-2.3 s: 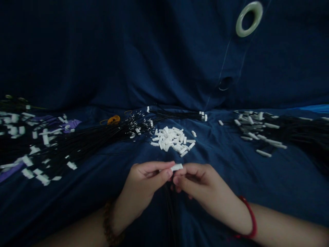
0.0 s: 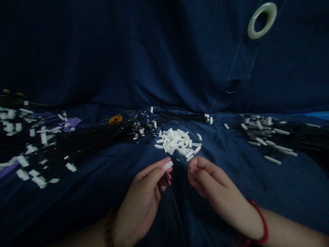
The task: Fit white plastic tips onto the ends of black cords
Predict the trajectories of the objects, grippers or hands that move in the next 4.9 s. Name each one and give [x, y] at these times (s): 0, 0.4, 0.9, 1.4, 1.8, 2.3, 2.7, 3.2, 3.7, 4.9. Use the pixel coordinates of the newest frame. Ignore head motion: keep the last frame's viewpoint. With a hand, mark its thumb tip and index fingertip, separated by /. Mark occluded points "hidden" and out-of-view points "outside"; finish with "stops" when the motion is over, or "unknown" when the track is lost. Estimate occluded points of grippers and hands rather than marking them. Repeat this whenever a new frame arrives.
white plastic tip: [168, 165] [170, 170] [172, 172] [172, 172] [174, 172] [175, 173] [175, 170] [172, 168] [176, 173] [173, 171]
bundle of black cords: [170, 209] [175, 211] [177, 212] [177, 212] [177, 212] [178, 213] [177, 215] [174, 219] [178, 223] [177, 220]
black cord: [189, 167] [186, 176] [185, 178] [185, 179] [182, 179] [181, 180] hidden hidden hidden hidden
left hand: [168, 164]/[171, 159] [169, 172]/[172, 165] [170, 172]/[173, 165] [172, 172]/[174, 166] [172, 174]/[173, 165] [173, 176]/[176, 166] [174, 172]/[177, 165] [171, 168]/[175, 161] [175, 173]/[179, 166] [174, 170]/[177, 165]
right hand: [189, 166]/[190, 177] [188, 178]/[190, 186] [188, 181]/[194, 192] [187, 182]/[192, 191] [184, 180]/[182, 189] [183, 179]/[184, 196] [193, 175]/[189, 175] [187, 218]/[191, 232] [183, 194]/[180, 204] unknown

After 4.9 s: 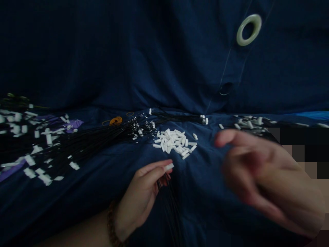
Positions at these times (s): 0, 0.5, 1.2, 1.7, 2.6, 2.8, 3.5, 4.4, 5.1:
black cord: hidden [186, 168] [179, 176] [178, 175] [177, 176] [178, 175] hidden hidden hidden
black cord: hidden hidden hidden hidden hidden hidden hidden [178, 183] [208, 137]

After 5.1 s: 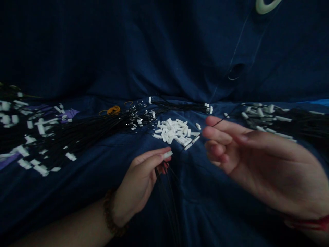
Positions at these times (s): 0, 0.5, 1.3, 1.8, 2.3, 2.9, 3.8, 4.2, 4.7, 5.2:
white plastic tip: [168, 154] [169, 156] [170, 158] [170, 157] [172, 160] [176, 162] [175, 162] [174, 161] stops
bundle of black cords: [168, 202] [169, 203] [169, 200] [169, 201] [172, 203] [176, 207] [173, 206] stops
black cord: [218, 123] [228, 150] [182, 168] [180, 168] [179, 167] [180, 167] hidden hidden hidden hidden
black cord: hidden hidden hidden hidden hidden hidden hidden [179, 185] [229, 143] [227, 157]
left hand: [166, 154]/[171, 149] [169, 155]/[173, 151] [168, 156]/[172, 151] [169, 156]/[172, 151] [170, 160]/[173, 154] [174, 162]/[178, 156] [175, 161]/[179, 157] [171, 160]/[177, 156] stops
right hand: [232, 137]/[216, 126] [226, 142]/[199, 153] [185, 172]/[189, 184] [184, 172]/[189, 182] [181, 170]/[182, 176] [181, 167]/[183, 178] [182, 201]/[185, 208] [179, 184]/[186, 201] [234, 137]/[217, 148] [207, 166]/[195, 175]

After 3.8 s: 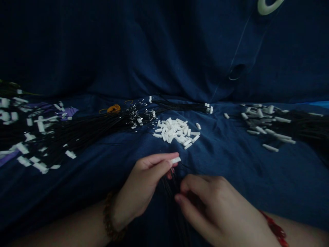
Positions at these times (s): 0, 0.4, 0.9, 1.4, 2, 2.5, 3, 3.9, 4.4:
black cord: hidden [179, 183] [230, 142] [227, 156] [181, 166] [181, 167] [181, 167] hidden hidden
right hand: [181, 199]/[185, 206] [179, 182]/[186, 199] [235, 136]/[218, 147] [207, 164]/[196, 173] [180, 165]/[183, 179] [181, 166]/[185, 179] [180, 165]/[182, 178] [211, 220]/[199, 222] [182, 184]/[178, 193]

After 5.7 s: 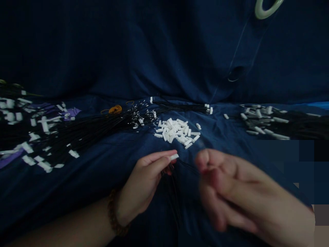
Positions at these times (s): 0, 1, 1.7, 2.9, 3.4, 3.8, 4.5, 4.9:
black cord: [206, 170] [182, 167] [181, 168] hidden hidden hidden hidden hidden
right hand: [196, 171]/[194, 182] [185, 174]/[192, 182] [182, 173]/[187, 181] [186, 206]/[176, 201] unknown

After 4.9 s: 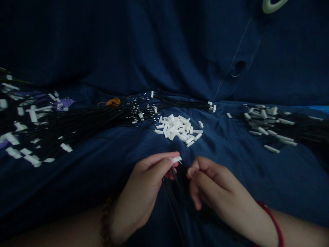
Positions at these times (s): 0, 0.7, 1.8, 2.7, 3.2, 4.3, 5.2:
black cord: [187, 169] [241, 211] [277, 166] [189, 166] [187, 165] [188, 174] [185, 169]

